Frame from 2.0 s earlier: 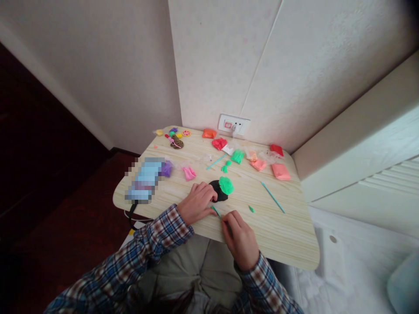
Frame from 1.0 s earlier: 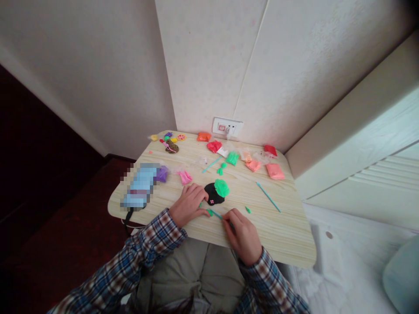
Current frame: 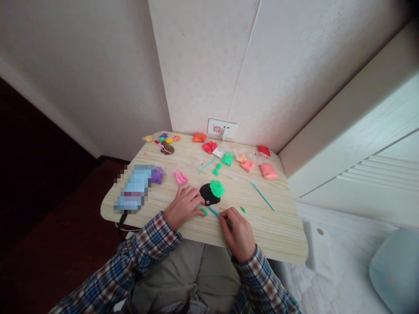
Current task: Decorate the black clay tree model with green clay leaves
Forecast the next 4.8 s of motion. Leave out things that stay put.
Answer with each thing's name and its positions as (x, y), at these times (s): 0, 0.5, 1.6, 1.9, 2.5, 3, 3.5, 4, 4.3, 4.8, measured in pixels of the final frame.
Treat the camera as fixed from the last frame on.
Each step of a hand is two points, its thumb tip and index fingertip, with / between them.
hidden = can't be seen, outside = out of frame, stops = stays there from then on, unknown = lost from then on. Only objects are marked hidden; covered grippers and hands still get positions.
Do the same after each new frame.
blue plastic clay knife: (221, 218) (226, 220) (228, 224) (226, 222) (222, 225) (224, 221) (227, 217) (224, 223) (230, 221) (236, 220)
green clay leaf: (204, 212) (204, 212) (214, 217) stops
left hand: (206, 215)/(203, 204) (205, 212)/(206, 210) (213, 220)/(210, 218) (217, 225)/(212, 214) (215, 220)/(208, 212) (215, 219)/(208, 211) (216, 220)/(207, 211) (216, 220)/(208, 211) (215, 222)/(210, 212) (215, 221)/(215, 218)
right hand: (222, 218)/(219, 222) (228, 220)/(225, 224) (231, 225)/(227, 227) (228, 224)/(225, 227) (227, 224)/(223, 229) (225, 222)/(222, 226) (227, 216)/(225, 220) (226, 220)/(223, 226) (233, 222)/(230, 227) (238, 222)/(233, 218)

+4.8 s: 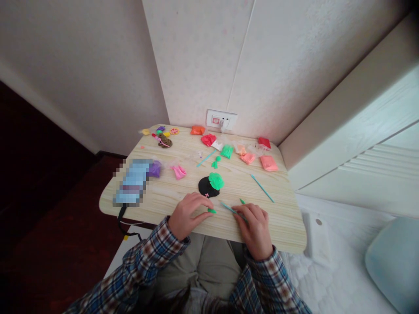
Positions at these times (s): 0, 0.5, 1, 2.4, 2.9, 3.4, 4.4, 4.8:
green clay leaf: (211, 211) (218, 216) (222, 218) (228, 221) (222, 223) (218, 221) (217, 227) (216, 226)
left hand: (214, 213)/(213, 211) (221, 218)/(218, 215) (226, 225)/(220, 220) (225, 227)/(222, 221) (223, 222)/(226, 221) (219, 219)/(219, 220) (218, 226)/(219, 225) (220, 231)/(221, 226)
right hand: (237, 214)/(232, 210) (225, 218)/(222, 213) (226, 216)/(223, 218) (224, 221)/(221, 221) (222, 227)/(218, 227) (218, 227)/(214, 228) (215, 230)/(213, 235) (217, 229)/(215, 233)

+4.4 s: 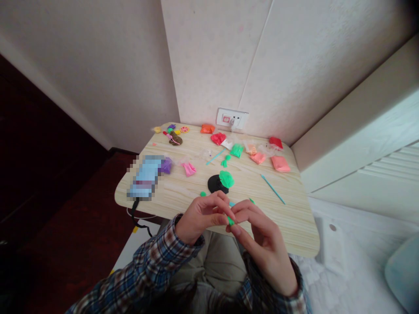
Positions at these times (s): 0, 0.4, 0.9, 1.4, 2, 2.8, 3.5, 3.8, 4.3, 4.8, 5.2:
green clay leaf: (230, 222) (230, 220) (227, 223) (228, 224) (226, 221) (222, 214) (215, 222) (211, 225) (202, 222) (200, 222) (207, 206)
left hand: (232, 221)/(232, 220) (234, 225)/(234, 221) (232, 231)/(235, 221) (233, 232)/(234, 225) (231, 227)/(232, 221) (225, 217)/(223, 212) (216, 226)/(217, 223) (215, 227)/(214, 228) (205, 225)/(204, 222) (203, 225)/(203, 222) (209, 214)/(210, 203)
right hand: (229, 224)/(227, 229) (231, 224)/(229, 227) (229, 225)/(230, 230) (229, 226)/(230, 230) (228, 230)/(229, 228) (226, 220)/(224, 218) (216, 227)/(216, 228) (211, 230)/(213, 235) (204, 224)/(204, 227) (203, 222)/(204, 228) (207, 207)/(208, 209)

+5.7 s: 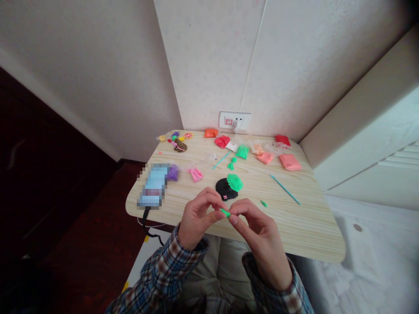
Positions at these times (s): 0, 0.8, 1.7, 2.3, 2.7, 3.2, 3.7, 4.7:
green clay leaf: (225, 213) (234, 216) (227, 213) (228, 217) (228, 216) (231, 218) (230, 218) (226, 215)
left hand: (228, 215)/(228, 211) (236, 216)/(237, 217) (222, 212)/(225, 210) (227, 215)/(227, 216) (229, 214)/(224, 219) (231, 216)/(224, 219) (229, 215)/(224, 220) (228, 216)/(229, 219)
right hand: (230, 215)/(230, 220) (236, 221)/(238, 224) (229, 218)/(228, 221) (231, 222)/(230, 220) (231, 222)/(230, 217) (232, 223)/(231, 216) (231, 221)/(230, 217) (231, 219)/(230, 219)

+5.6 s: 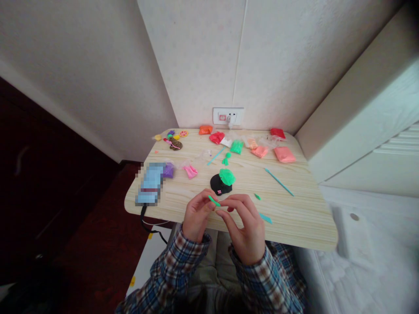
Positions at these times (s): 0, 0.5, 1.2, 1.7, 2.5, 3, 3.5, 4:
blue plastic clay knife: (258, 215) (258, 215) (251, 211) (253, 210) (248, 202) (248, 206) (243, 205) (240, 206)
green clay leaf: (214, 201) (211, 181) (208, 200) (228, 212) (230, 210) (230, 215) (226, 208) (226, 209)
left hand: (214, 201)/(215, 203) (212, 184)/(211, 181) (209, 201)/(212, 195) (226, 212)/(231, 213) (227, 207)/(228, 206) (229, 213)/(230, 212) (225, 207)/(226, 204) (218, 213)/(224, 207)
right hand: (220, 209)/(219, 208) (236, 201)/(233, 201) (251, 211)/(251, 207) (256, 211)/(256, 212) (255, 205)/(244, 199) (251, 207)/(246, 200) (248, 208)/(245, 206) (242, 206)/(240, 209)

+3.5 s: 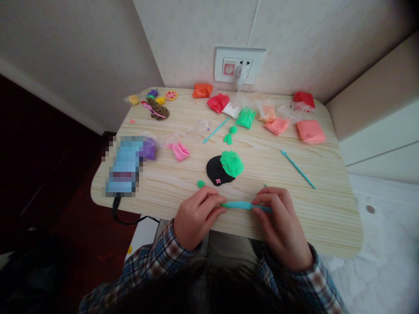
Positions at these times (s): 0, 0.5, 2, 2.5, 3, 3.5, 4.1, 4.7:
blue plastic clay knife: (250, 206) (246, 207) (255, 209) (244, 207) (243, 209) (274, 205) (283, 203) (272, 208)
green clay leaf: (225, 205) (225, 206) (226, 207) (226, 207) (226, 207) (229, 207) (232, 205) (233, 204)
left hand: (225, 207)/(226, 202) (214, 212)/(223, 205) (226, 212)/(225, 196) (221, 212)/(221, 200) (220, 213)/(220, 200) (233, 209)/(231, 204) (229, 205)/(234, 192) (233, 204)/(235, 196)
right hand: (256, 208)/(253, 205) (247, 204)/(244, 208) (257, 208)/(256, 209) (243, 203)/(243, 210) (243, 206)/(244, 212) (275, 205)/(276, 208) (280, 208)/(267, 201) (270, 209)/(268, 200)

